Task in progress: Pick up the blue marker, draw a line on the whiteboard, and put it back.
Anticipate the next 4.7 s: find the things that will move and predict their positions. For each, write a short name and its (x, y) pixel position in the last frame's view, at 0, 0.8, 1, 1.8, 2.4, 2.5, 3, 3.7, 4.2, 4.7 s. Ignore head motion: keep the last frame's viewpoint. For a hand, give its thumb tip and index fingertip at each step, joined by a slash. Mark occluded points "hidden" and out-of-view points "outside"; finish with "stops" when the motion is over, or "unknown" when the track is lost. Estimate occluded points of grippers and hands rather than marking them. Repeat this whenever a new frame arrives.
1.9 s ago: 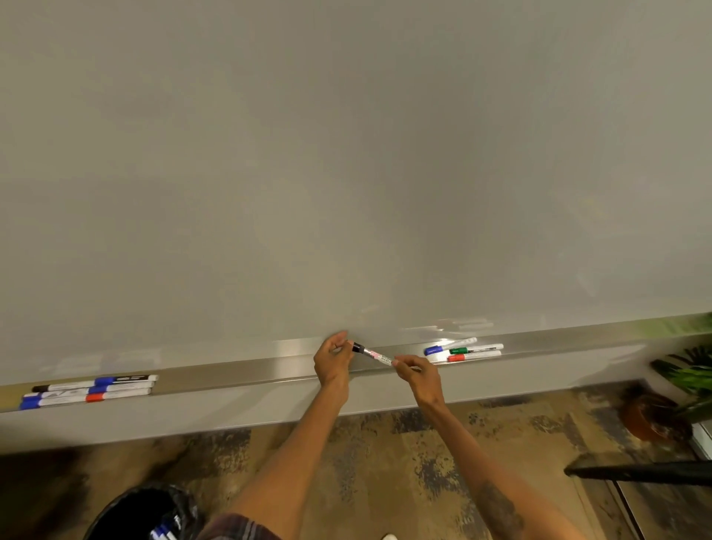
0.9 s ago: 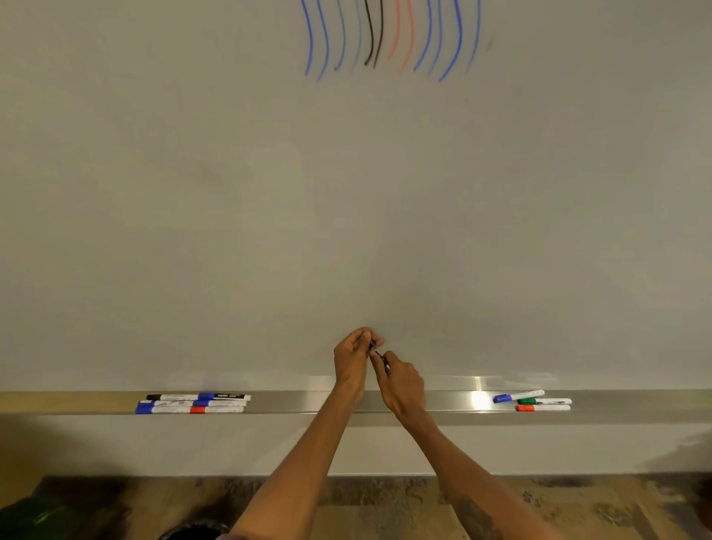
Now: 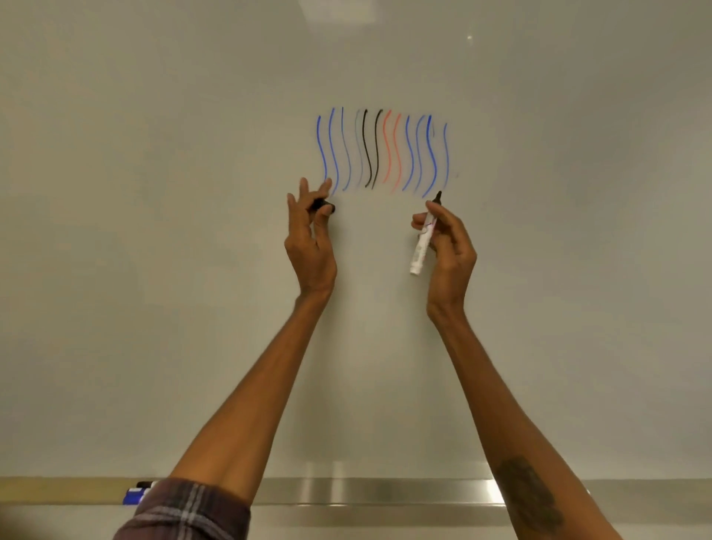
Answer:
black whiteboard marker: (425, 236) (479, 159) (475, 196) (474, 244) (356, 313) (349, 320) (321, 338) (279, 384) (254, 449) (269, 485)
black marker cap: (320, 206) (305, 178) (304, 178) (304, 179) (296, 286) (293, 295) (291, 326) (249, 378) (229, 445) (252, 484)
left hand: (319, 207)/(326, 194) (303, 175)/(303, 157) (303, 175)/(302, 155) (305, 177)/(303, 160) (286, 280)/(287, 269) (283, 291)/(284, 280) (277, 322)/(285, 313) (235, 376)/(240, 369) (219, 437)/(223, 433) (216, 481)/(221, 480)
right hand: (437, 234)/(428, 212) (467, 146)/(471, 136) (465, 184)/(467, 173) (460, 230)/(461, 221) (350, 309)/(342, 302) (340, 316)/(332, 309) (312, 336)/(309, 329) (268, 387)/(266, 382) (256, 455)/(252, 448) (285, 480)/(280, 477)

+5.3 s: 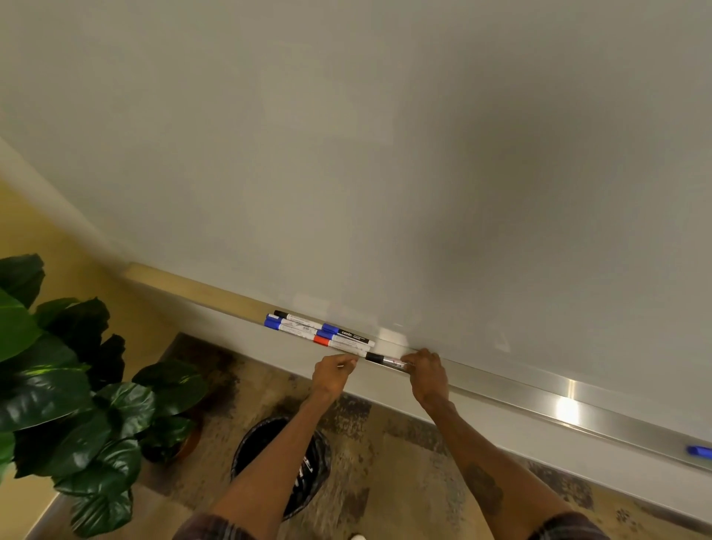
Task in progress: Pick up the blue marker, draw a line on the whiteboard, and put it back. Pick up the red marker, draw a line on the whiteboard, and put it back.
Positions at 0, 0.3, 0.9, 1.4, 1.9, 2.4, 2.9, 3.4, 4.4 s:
blue whiteboard marker: (702, 452) (702, 452) (702, 452) (702, 452) (702, 452) outside (709, 449) (667, 434) (657, 347)
blue marker cap: (700, 451) (700, 451) (700, 451) (700, 451) (700, 451) (701, 451) (687, 441) (653, 415) (658, 337)
left hand: (354, 361)/(354, 357) (356, 368)/(358, 364) (450, 383)/(452, 379) (606, 429)/(600, 421) (687, 455)/(677, 446) outside outside/(705, 444) (675, 417)/(670, 413) (697, 345)/outside
right hand: (414, 368)/(403, 360) (407, 364)/(406, 354) (509, 394)/(506, 383) (695, 459)/(693, 444) outside outside outside outside (707, 359)/(695, 333)

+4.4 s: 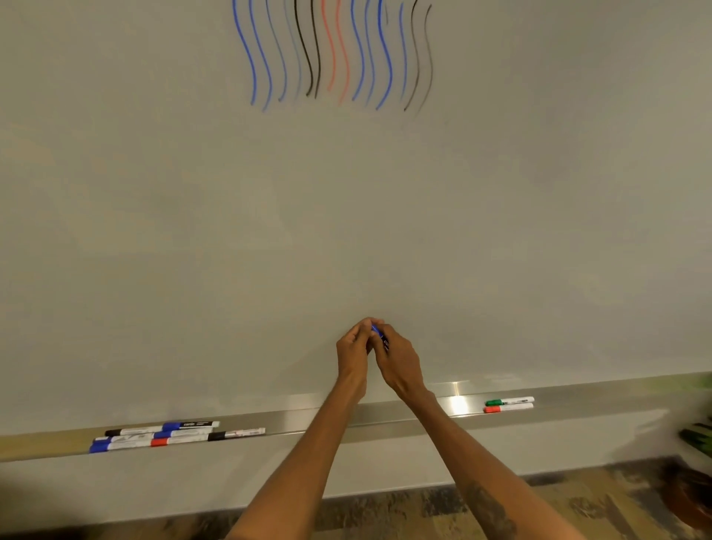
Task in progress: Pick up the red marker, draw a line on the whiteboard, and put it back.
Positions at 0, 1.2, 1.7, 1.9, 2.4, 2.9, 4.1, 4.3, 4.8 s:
blue whiteboard marker: (380, 336) (448, 194) (492, 133) (485, 94) (461, 128) (470, 83) (294, 279) (270, 288) (214, 317)
blue marker cap: (375, 330) (378, 165) (371, 172) (373, 172) (371, 172) (371, 172) (258, 265) (237, 277) (183, 307)
left hand: (369, 324)/(380, 323) (380, 168)/(374, 143) (374, 170)/(371, 162) (373, 170)/(371, 162) (372, 170)/(370, 160) (372, 171)/(371, 163) (246, 261)/(253, 250) (225, 273)/(237, 262) (170, 305)/(180, 292)
right hand: (374, 330)/(373, 319) (459, 169)/(449, 153) (492, 111)/(464, 103) (473, 79)/(472, 65) (446, 118)/(448, 101) (457, 73)/(460, 57) (292, 274)/(283, 268) (267, 284)/(263, 278) (211, 312)/(201, 311)

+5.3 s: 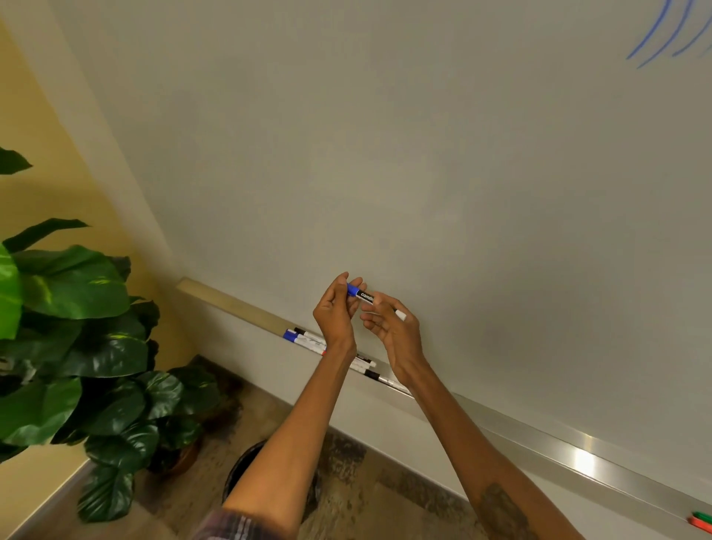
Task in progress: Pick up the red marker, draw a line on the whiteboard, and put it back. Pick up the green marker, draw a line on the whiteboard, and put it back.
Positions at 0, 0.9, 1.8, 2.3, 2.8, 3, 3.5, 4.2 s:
blue whiteboard marker: (377, 303) (296, 409) (247, 482) hidden hidden hidden hidden hidden
blue marker cap: (353, 291) (277, 409) (245, 473) hidden hidden hidden hidden hidden
left hand: (343, 285)/(348, 276) (264, 399)/(265, 399) (244, 441)/(248, 443) (332, 415)/(333, 416) (464, 414)/(461, 413) (518, 428)/(513, 427) (643, 479)/(633, 474) outside/(701, 510)
right hand: (376, 301)/(371, 298) (304, 419)/(304, 411) (302, 456)/(299, 459) (367, 438)/(362, 435) (490, 440)/(484, 433) (545, 453)/(539, 443) (685, 507)/(682, 493) outside

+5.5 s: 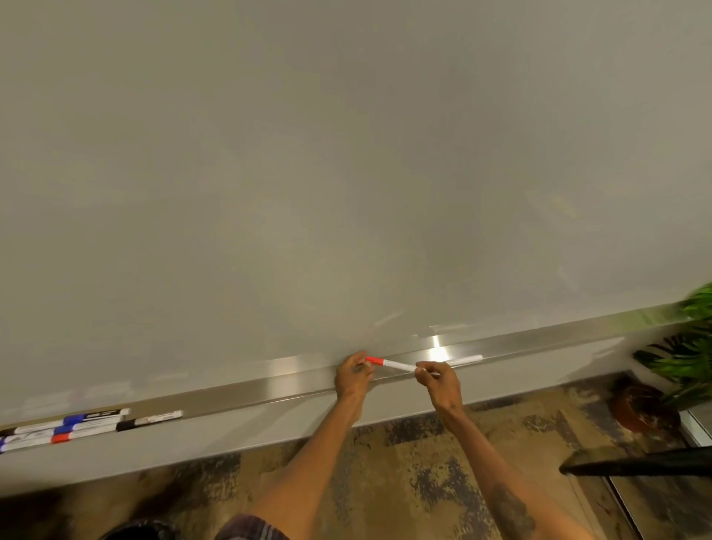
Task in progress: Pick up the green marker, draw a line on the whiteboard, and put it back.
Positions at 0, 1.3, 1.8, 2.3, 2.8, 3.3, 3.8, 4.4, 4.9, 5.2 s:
red whiteboard marker: (394, 364) (257, 345) (228, 262) (114, 135) outside outside outside (70, 198) (1, 238) outside
red marker cap: (375, 360) (242, 320) (141, 234) outside outside outside outside outside outside outside
left hand: (370, 370)/(366, 358) (223, 325)/(234, 321) (119, 245)/(130, 231) outside outside outside outside outside outside outside
right hand: (416, 371)/(412, 371) (224, 347)/(241, 346) (207, 263)/(219, 223) (34, 134)/(37, 84) outside outside outside (0, 194)/(7, 176) outside outside

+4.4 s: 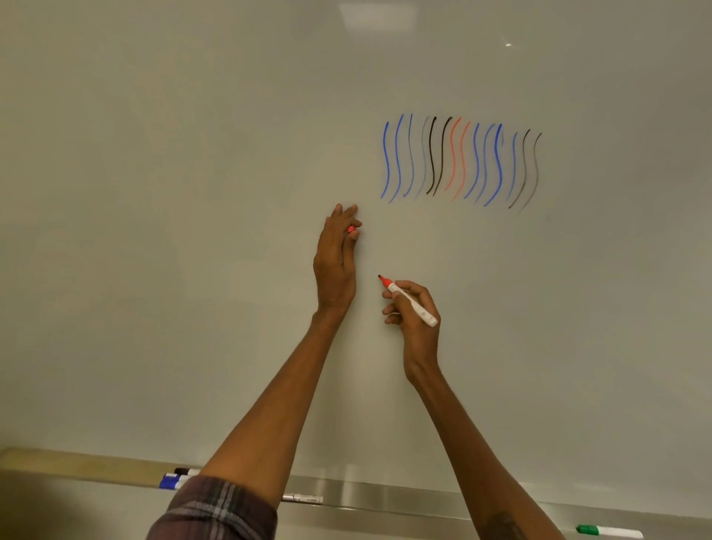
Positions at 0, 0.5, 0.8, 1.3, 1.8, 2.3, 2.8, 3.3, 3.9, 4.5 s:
red whiteboard marker: (408, 301) (368, 315) (350, 324) (328, 347) (273, 392) (207, 489) outside outside hidden hidden
red marker cap: (352, 228) (319, 286) (319, 306) (302, 332) (247, 385) (182, 487) outside outside hidden hidden
left hand: (350, 235)/(353, 220) (308, 281)/(313, 274) (307, 301)/(313, 292) (291, 327)/(298, 319) (235, 385)/(243, 375) (170, 485)/(186, 476) outside outside outside (365, 496)/(373, 497)
right hand: (395, 294)/(395, 286) (364, 312)/(356, 304) (347, 322)/(340, 314) (319, 345)/(315, 335) (267, 395)/(260, 389) (208, 490)/(202, 487) outside outside outside (395, 517)/(389, 507)

